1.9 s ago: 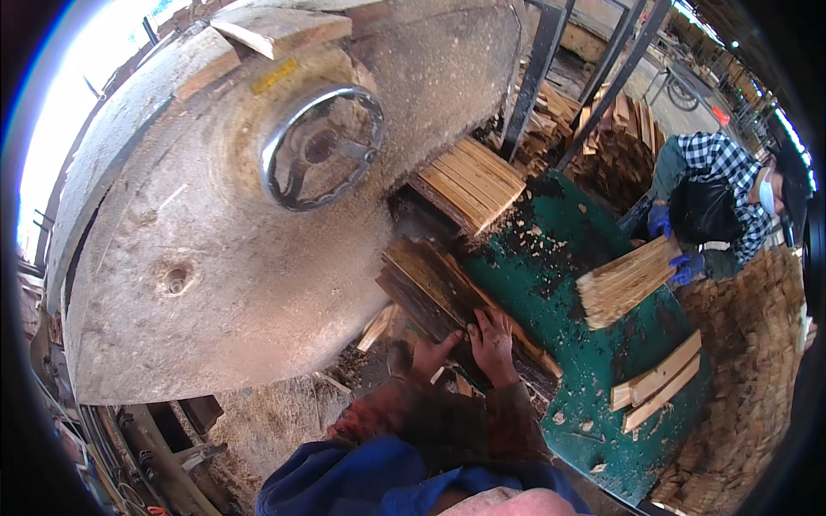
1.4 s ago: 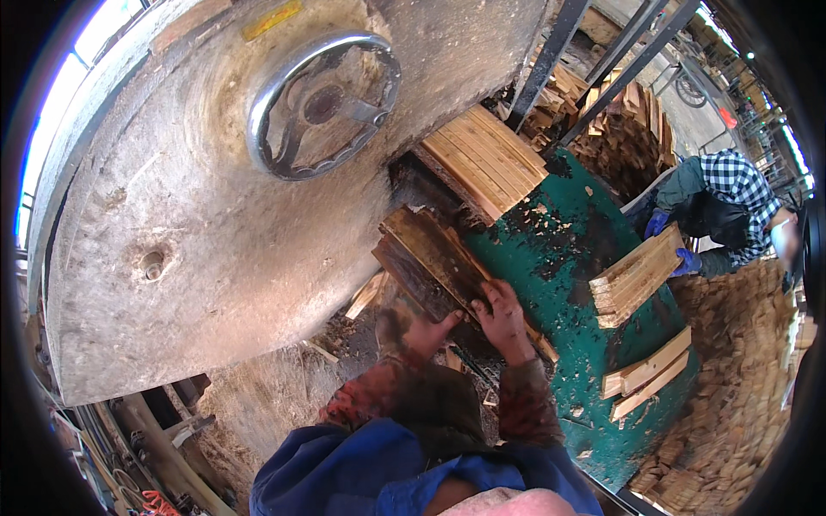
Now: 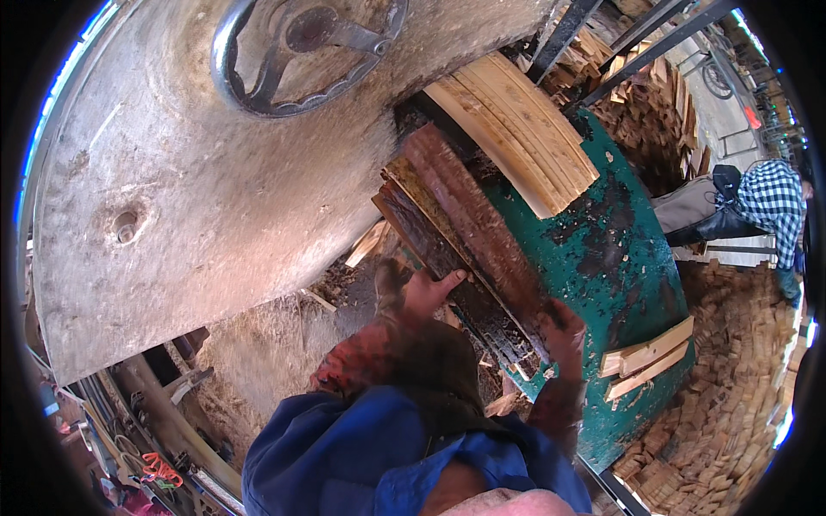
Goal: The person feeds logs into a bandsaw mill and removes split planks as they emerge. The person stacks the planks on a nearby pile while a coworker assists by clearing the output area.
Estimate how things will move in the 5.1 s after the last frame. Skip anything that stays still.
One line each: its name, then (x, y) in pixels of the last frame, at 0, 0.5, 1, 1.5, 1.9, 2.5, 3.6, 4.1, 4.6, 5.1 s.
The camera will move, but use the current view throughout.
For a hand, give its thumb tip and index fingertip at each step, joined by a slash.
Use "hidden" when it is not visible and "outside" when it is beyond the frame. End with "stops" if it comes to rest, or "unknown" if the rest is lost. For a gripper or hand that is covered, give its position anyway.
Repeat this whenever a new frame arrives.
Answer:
bundle of dark bark slabs: (452, 268) (457, 263) (460, 254) (465, 254) (466, 255) (458, 252) (444, 237) (457, 259) stops
reddish bark slab: (480, 226) (459, 244) (459, 243) (464, 247) (467, 249) hidden hidden hidden hidden hidden
long brown wood slab: hidden hidden hidden hidden hidden (436, 100) (432, 111) (482, 160) (501, 243) (488, 216)
right hand: (541, 317)/(549, 302) (520, 332)/(533, 310) (485, 307)/(502, 279) (485, 306)/(501, 276) (484, 305)/(501, 276) (508, 174)/(516, 157) (441, 132)/(439, 113) (527, 218)/(527, 205) (546, 300)/(550, 301) (520, 284)/(526, 264)

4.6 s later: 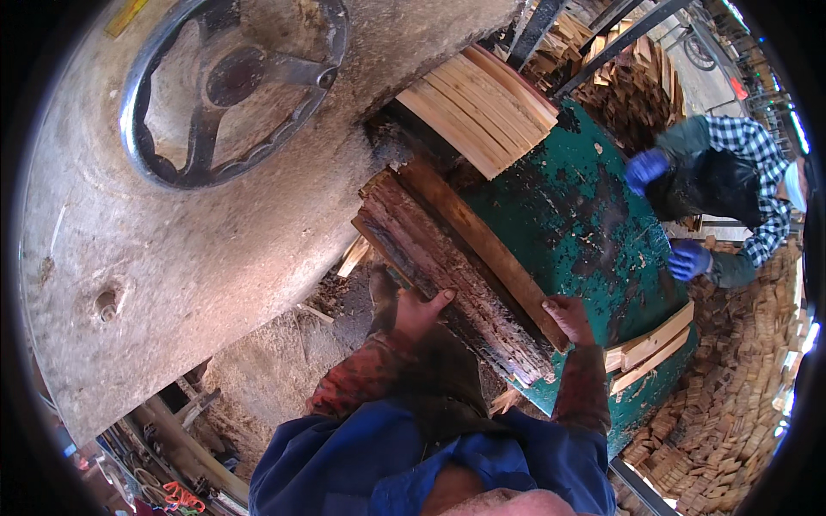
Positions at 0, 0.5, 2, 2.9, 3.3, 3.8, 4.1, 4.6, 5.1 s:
long brown wood slab: (490, 252) (474, 230) (485, 242) (485, 242) (485, 242) (485, 242) hidden hidden hidden
thin pale bark-edged slab: (514, 80) (514, 80) (514, 80) (514, 80) (528, 164) (496, 172) (474, 228) (486, 245) hidden
right hand: (542, 304)/(546, 303) (513, 293)/(518, 273) (480, 309)/(490, 281) (511, 223)/(519, 208) (528, 174)/(524, 146) (497, 185)/(505, 181) (488, 235)/(498, 229) (475, 290)/(489, 256) (470, 286)/(488, 255)

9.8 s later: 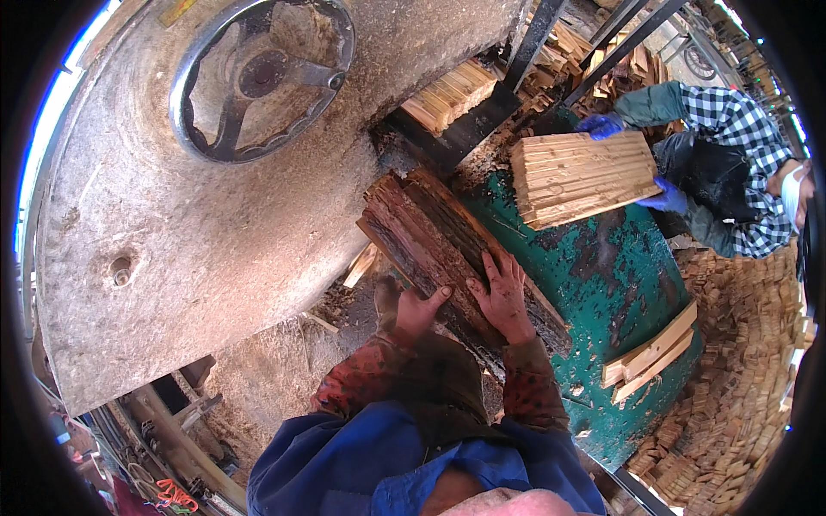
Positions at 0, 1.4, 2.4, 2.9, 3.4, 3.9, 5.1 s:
bundle of dark bark slabs: (454, 261) (442, 263) (422, 240) (450, 263) (456, 277) (468, 263) (458, 261)
yellowish wood slab: hidden (445, 137) (459, 150) (449, 160) (502, 241) (452, 295) (452, 303)
left hand: (449, 288)/(437, 276) (452, 292)/(442, 280) (458, 296)/(452, 290) (458, 297)/(448, 291) stops
right hand: (470, 281)/(487, 251) (478, 277)/(487, 243) (393, 137)/(397, 134) (488, 184)/(484, 174) (565, 297)/(559, 287) (531, 363)/(531, 349) (536, 251)/(542, 247)

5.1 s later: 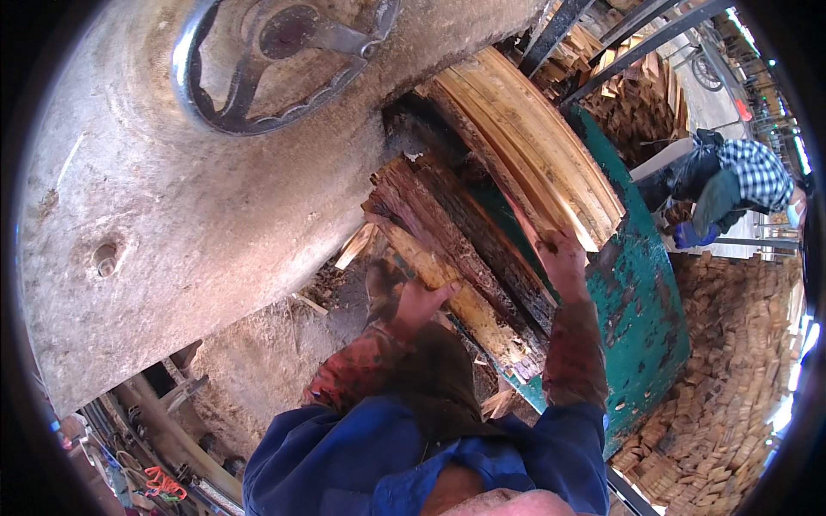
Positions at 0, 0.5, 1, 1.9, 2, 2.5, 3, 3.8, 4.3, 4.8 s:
bundle of dark bark slabs: (462, 252) (450, 253) (447, 257) (436, 307) (433, 315) (520, 432) (548, 496) outside outside outside
yellowish wood slab: (454, 294) (451, 295) (448, 292) (404, 321) (409, 320) (494, 447) (534, 507) outside outside outside
pale plank with a knot: (497, 168) (480, 233) (475, 228) (455, 329) (448, 335) (513, 444) (526, 509) outside outside outside
left hand: (453, 285)/(449, 275) (452, 282)/(441, 274) (448, 274)/(441, 267) (401, 304)/(414, 302) (401, 308)/(412, 304) (473, 430)/(483, 406) (525, 499)/(525, 482) outside outside outside
right hand: (541, 247)/(548, 243) (528, 307)/(533, 296) (511, 265)/(518, 255) (433, 367)/(453, 346) (429, 374)/(452, 353) (471, 491)/(494, 466) outside outside outside outside

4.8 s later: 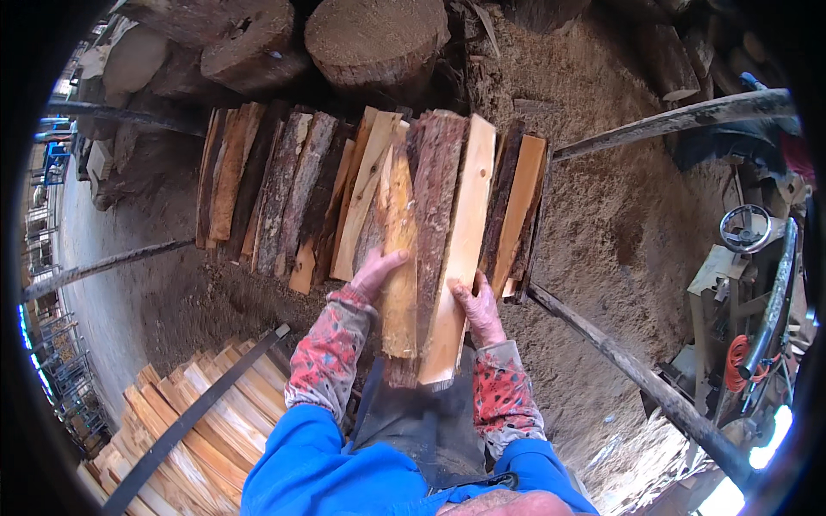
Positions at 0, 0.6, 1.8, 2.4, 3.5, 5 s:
bundle of dark bark slabs: (432, 232) (448, 189) (429, 230) (429, 230) hidden hidden
yellowish wood slab: (400, 245) (425, 196) (422, 225) hidden hidden hidden
pale plank with a knot: (461, 252) (462, 210) (456, 232) (456, 232) hidden hidden
left hand: (408, 250)/(408, 248) (419, 237)/(392, 214) (443, 403)/(439, 408) (479, 449)/(484, 442) outside outside
right hand: (452, 285)/(475, 268) (452, 283)/(464, 257) (537, 273)/(538, 260) (468, 372)/(464, 362) outside/(419, 515) outside

